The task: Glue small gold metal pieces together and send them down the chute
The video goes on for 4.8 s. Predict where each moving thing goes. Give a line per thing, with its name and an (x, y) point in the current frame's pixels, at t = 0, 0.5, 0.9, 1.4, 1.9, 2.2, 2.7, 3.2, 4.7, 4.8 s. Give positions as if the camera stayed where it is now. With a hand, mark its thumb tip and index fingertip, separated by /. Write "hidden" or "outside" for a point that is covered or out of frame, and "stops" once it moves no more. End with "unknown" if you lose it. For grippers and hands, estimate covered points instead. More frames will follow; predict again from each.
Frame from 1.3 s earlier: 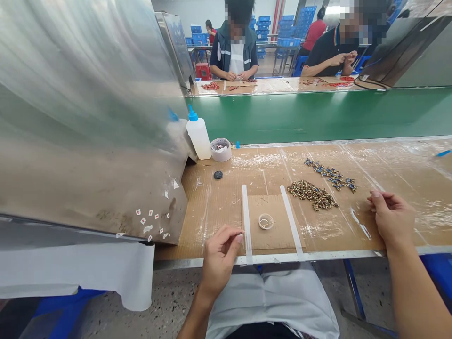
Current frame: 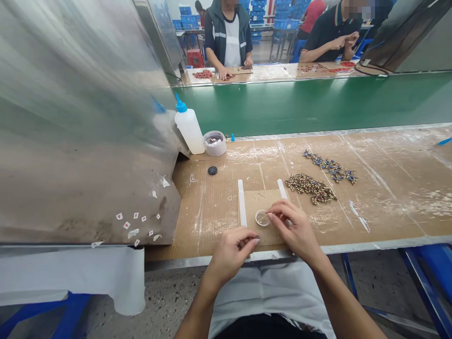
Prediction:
thin wooden glue toothpick: (267, 215) (270, 231) (268, 233) (267, 233) (267, 233) (266, 233) (267, 216) stops
right hand: (270, 214)/(267, 218) (280, 226)/(276, 227) (275, 230)/(273, 229) (273, 232)/(270, 231) (273, 233)/(271, 232) (273, 232)/(270, 232) (274, 219)/(270, 219) (313, 207)/(311, 203) (270, 241)/(269, 239) (270, 241)/(268, 240)

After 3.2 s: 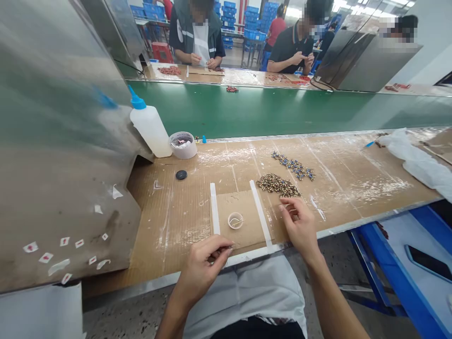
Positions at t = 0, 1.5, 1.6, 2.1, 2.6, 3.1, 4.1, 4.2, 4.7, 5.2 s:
small blue metal piece: (231, 248) (234, 249) (234, 249) (235, 253) (234, 256) (235, 254) (237, 257) (236, 258) (236, 256) (238, 254)
left hand: (229, 251)/(233, 252) (234, 250)/(235, 257) (234, 251)/(236, 257) (234, 253)/(236, 260) (232, 257)/(233, 265) (234, 255)/(232, 263) (235, 257)/(237, 264) stops
right hand: (282, 207)/(280, 203) (243, 247)/(243, 246) (243, 248)/(242, 246) (241, 253)/(244, 257) (239, 253)/(246, 262) (248, 252)/(240, 247) (242, 256)/(246, 262) (242, 255)/(247, 264) (241, 254)/(247, 261) (244, 252)/(246, 257)

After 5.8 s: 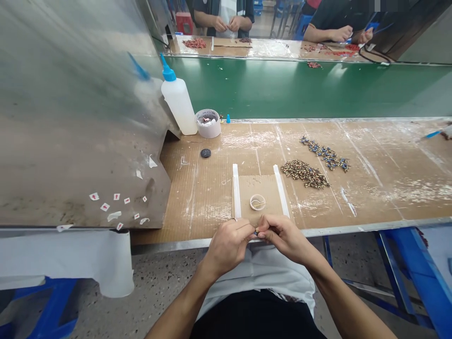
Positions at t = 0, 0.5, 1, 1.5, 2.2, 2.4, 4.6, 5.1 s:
small blue metal piece: (254, 232) (252, 235) (253, 229) (254, 231) (274, 212) (341, 168) hidden hidden
small gold metal piece: (257, 231) (256, 237) (257, 227) (257, 230) (278, 212) (344, 169) hidden hidden
small blue metal piece: hidden hidden hidden hidden hidden hidden (180, 267) (248, 222)
left hand: (252, 233)/(251, 244) (253, 235)/(250, 245) (254, 231)/(252, 240) (251, 232)/(250, 244) (250, 230)/(254, 220) (246, 229)/(249, 223) (182, 272)/(196, 267) (247, 222)/(248, 224)
right hand: (259, 232)/(267, 240) (262, 237)/(258, 238) (260, 231)/(262, 233) (261, 232)/(267, 241) (284, 213)/(283, 217) (343, 170)/(341, 174) (339, 182)/(337, 179) (267, 204)/(264, 204)

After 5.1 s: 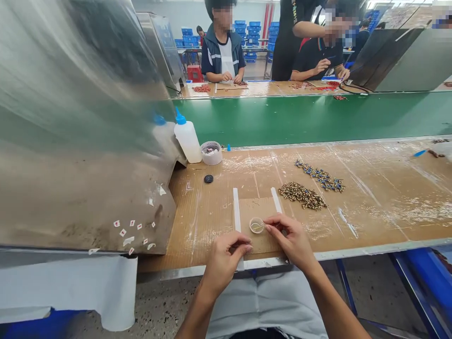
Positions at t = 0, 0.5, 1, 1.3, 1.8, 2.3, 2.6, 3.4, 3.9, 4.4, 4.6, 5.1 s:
thin wooden glue toothpick: (262, 225) (257, 224) (267, 228) (263, 237) (261, 240) (260, 240) (262, 239) (260, 225) stops
small blue metal piece: (251, 246) (250, 249) (254, 247) (255, 246) (255, 246) (255, 246) (255, 246) (248, 245) (245, 243) (248, 240) (260, 251) (277, 275)
small gold metal piece: hidden hidden hidden hidden hidden hidden hidden hidden hidden (307, 213) (306, 221) (284, 270)
left hand: (249, 246)/(251, 248) (249, 247)/(254, 247) (253, 248)/(257, 248) (255, 248)/(258, 249) (254, 247)/(257, 251) (254, 247)/(257, 251) (253, 248)/(257, 248) (247, 245)/(247, 248) (246, 244)/(245, 246) (247, 243)/(253, 240) (258, 251)/(264, 247) (277, 281)/(282, 284)
right hand: (268, 226)/(265, 227) (259, 224)/(254, 225) (276, 227)/(272, 228) (272, 234)/(268, 235) (269, 238)/(265, 238) (268, 240)/(264, 241) (273, 235)/(269, 235) (303, 212)/(299, 209) (310, 209)/(303, 210) (311, 212)/(308, 215) (310, 223)/(308, 223) (291, 279)/(291, 275)

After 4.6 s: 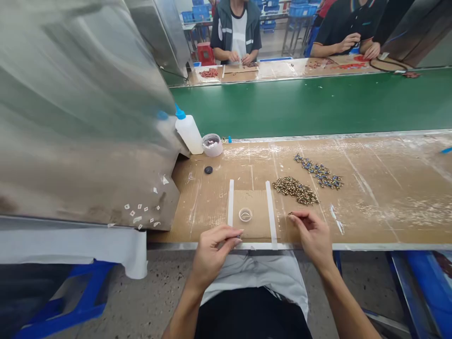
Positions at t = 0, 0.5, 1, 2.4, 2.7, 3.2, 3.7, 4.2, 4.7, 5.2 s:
small blue metal piece: (241, 236) (247, 257) (238, 275) (243, 267) (246, 273) (244, 275) (251, 284) (245, 284) (240, 275) (243, 269)
small gold metal piece: (290, 215) (252, 254) (241, 273) (247, 265) (250, 269) (246, 272) (256, 283) (248, 282) (242, 271) (244, 266)
left hand: (239, 237)/(245, 234) (246, 261)/(250, 264) (230, 274)/(238, 282) (238, 267)/(245, 274) (240, 272)/(240, 286) (238, 274)/(233, 292) (247, 289)/(250, 293) (237, 284)/(242, 297) (231, 273)/(234, 291) (233, 269)/(236, 285)
right hand: (292, 217)/(292, 217) (256, 261)/(257, 259) (243, 281)/(247, 286) (250, 269)/(255, 276) (252, 273)/(258, 283) (250, 274)/(260, 286) (259, 291)/(265, 296) (250, 286)/(258, 297) (244, 273)/(254, 285) (245, 268)/(256, 279)

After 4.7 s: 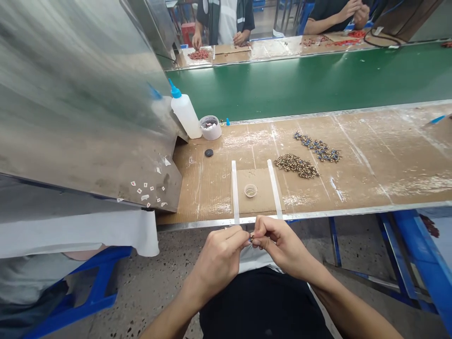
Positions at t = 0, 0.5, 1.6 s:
small blue metal piece: (251, 239) (253, 234) (242, 224)
small gold metal piece: (252, 235) (254, 231) (245, 223)
left hand: (241, 239)/(246, 253) (243, 235)/(248, 248) (238, 227)/(243, 225)
right hand: (255, 237)/(264, 245) (255, 231)/(266, 240) (248, 224)/(249, 224)

